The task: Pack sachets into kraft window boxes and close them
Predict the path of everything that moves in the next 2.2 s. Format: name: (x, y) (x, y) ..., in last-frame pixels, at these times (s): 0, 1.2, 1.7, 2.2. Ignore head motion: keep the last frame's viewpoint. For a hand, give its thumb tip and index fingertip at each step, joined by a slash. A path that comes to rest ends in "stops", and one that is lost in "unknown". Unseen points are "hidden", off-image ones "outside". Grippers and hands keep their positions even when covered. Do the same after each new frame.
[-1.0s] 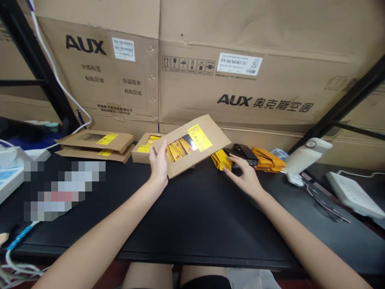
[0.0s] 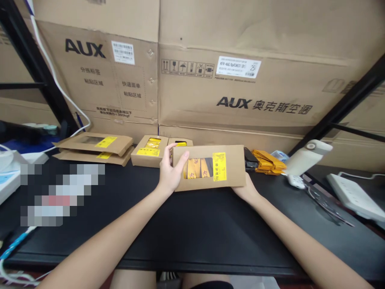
kraft window box with yellow label: (209, 167) (192, 146) (194, 150) (207, 169)
left hand: (187, 152)/(179, 145) (166, 136)/(161, 140) (170, 140)/(164, 144) (186, 153)/(179, 150)
right hand: (225, 175)/(221, 168) (248, 161)/(259, 154) (255, 155)/(259, 158) (242, 159)/(243, 159)

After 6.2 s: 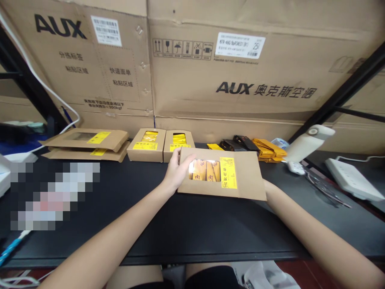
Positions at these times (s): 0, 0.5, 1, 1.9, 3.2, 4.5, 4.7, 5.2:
kraft window box with yellow label: (219, 173) (215, 161) (193, 144) (216, 167) (213, 163) (214, 165) (211, 161) (208, 160)
yellow-orange sachet: (215, 148) (215, 148) (215, 148) hidden (250, 157) (247, 155) (247, 154) hidden
left hand: (195, 153)/(190, 150) (189, 145)/(183, 145) (166, 139)/(161, 141) (194, 148)/(185, 142) (189, 146)/(183, 145) (189, 147)/(183, 147) (187, 146)/(181, 146) (185, 145)/(179, 145)

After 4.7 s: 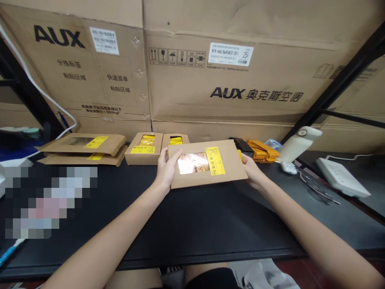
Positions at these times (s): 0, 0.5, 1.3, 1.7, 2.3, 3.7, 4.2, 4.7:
kraft window box with yellow label: (206, 163) (204, 162) (204, 162) (207, 165) (207, 166) (210, 166) (210, 172) (211, 172)
right hand: (226, 164)/(227, 156) (230, 157)/(227, 153) (222, 170)/(222, 171) (223, 173)/(222, 166) (227, 176)/(221, 157) (230, 176)/(221, 162) (232, 180)/(223, 169) (226, 175)/(219, 172)

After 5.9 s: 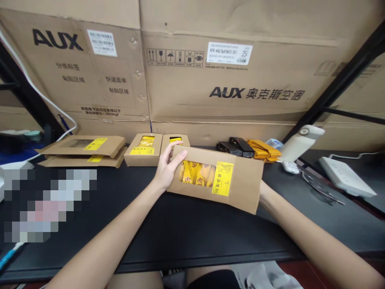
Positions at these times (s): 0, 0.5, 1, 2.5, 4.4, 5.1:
kraft window box with yellow label: (215, 177) (214, 173) (204, 146) (203, 172) (223, 165) (222, 166)

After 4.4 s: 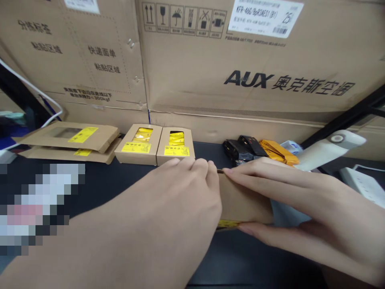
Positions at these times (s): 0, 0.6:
right hand: (249, 227)/(224, 181) (240, 217)/(214, 179)

